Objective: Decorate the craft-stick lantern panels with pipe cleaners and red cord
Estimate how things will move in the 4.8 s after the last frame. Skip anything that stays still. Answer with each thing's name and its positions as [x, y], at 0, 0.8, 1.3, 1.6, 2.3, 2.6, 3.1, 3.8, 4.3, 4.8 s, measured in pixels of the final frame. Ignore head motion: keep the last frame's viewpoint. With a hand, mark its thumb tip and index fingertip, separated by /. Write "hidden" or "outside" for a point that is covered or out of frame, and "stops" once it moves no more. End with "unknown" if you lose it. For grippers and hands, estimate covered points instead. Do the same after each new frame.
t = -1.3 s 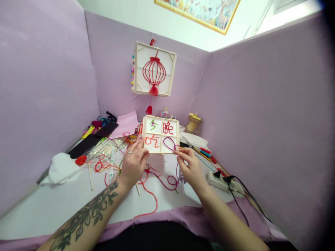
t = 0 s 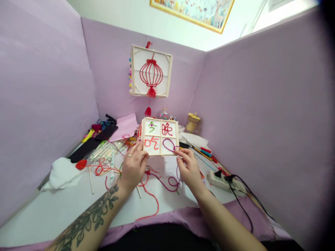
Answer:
left hand: [147, 157]/[148, 156] [147, 157]/[149, 155] [147, 158]/[148, 156] [147, 158]/[149, 156] [147, 156]/[149, 154] [147, 157]/[149, 154] [148, 157]/[149, 154] [169, 165]/[166, 165] [169, 145]/[165, 146] [173, 131]/[169, 133]
right hand: [179, 158]/[174, 152] [183, 158]/[179, 154] [178, 156]/[173, 153] [184, 155]/[182, 152] [183, 155]/[186, 147] [176, 149]/[170, 145] [176, 155]/[175, 153] stops

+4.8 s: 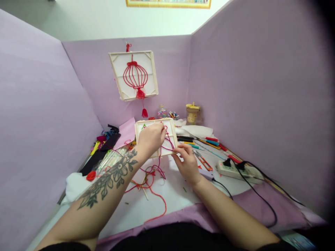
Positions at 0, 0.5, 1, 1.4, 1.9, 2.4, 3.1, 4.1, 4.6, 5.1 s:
left hand: [165, 129]/[162, 132] [166, 128]/[164, 131] [166, 129]/[162, 132] [164, 130]/[161, 133] [161, 136]/[159, 139] [166, 140]/[164, 141] [167, 138]/[163, 140] [168, 140]/[165, 139] stops
right hand: [175, 154]/[172, 151] [175, 155]/[172, 151] [174, 155]/[172, 151] [175, 155]/[173, 149] [175, 155]/[173, 150] [174, 155]/[173, 150] [174, 156]/[173, 149] [174, 156]/[172, 151] [175, 156]/[174, 151] [175, 157]/[181, 158]

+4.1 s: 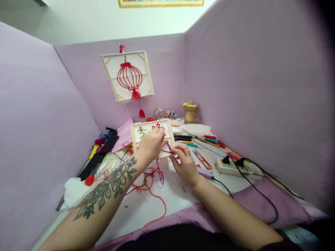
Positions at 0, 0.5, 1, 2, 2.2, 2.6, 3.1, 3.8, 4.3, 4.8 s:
left hand: [165, 140]/[162, 140] [166, 139]/[164, 139] [166, 140]/[165, 139] [167, 140]/[165, 138] [166, 140]/[164, 138] [167, 138]/[164, 139] [161, 140]/[159, 142] [161, 138]/[159, 138] [168, 161]/[167, 144] [172, 163]/[169, 143]
right hand: [172, 156]/[170, 151] [173, 156]/[172, 151] [173, 157]/[179, 158] [173, 156]/[168, 148] stops

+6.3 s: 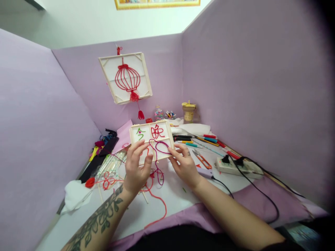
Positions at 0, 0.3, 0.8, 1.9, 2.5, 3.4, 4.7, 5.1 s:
dark magenta cord: [159, 149] [158, 150] [157, 151] [157, 153] [154, 154] [162, 152] stops
left hand: [151, 155]/[148, 146] [144, 154]/[150, 152] [94, 201]/[94, 209] [152, 177]/[157, 179] [160, 183]/[161, 192] [169, 168]/[162, 154] [172, 172]/[161, 157] [170, 170]/[161, 158]
right hand: [172, 157]/[167, 149] [172, 158]/[167, 149] [171, 159]/[167, 150] [172, 159]/[174, 155] stops

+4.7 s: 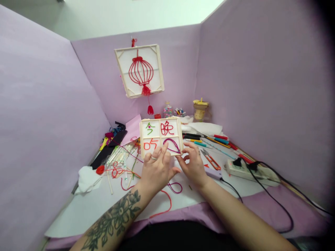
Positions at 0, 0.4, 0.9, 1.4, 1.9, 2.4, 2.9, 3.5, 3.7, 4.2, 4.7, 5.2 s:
left hand: [180, 167]/[170, 152] [179, 166]/[170, 153] [177, 163]/[169, 152] [168, 170]/[165, 165] [185, 177]/[180, 174] [163, 157]/[166, 156] [164, 160]/[167, 157] [164, 160]/[166, 161] stops
right hand: [179, 156]/[182, 152] [179, 156]/[181, 153] [178, 156]/[181, 153] [179, 156]/[182, 153] [180, 156]/[182, 153] [180, 160]/[187, 157] [172, 164]/[175, 161] [181, 155]/[179, 156] [181, 154]/[180, 156] [181, 155]/[180, 155] [178, 161]/[171, 154] [177, 161]/[171, 152]

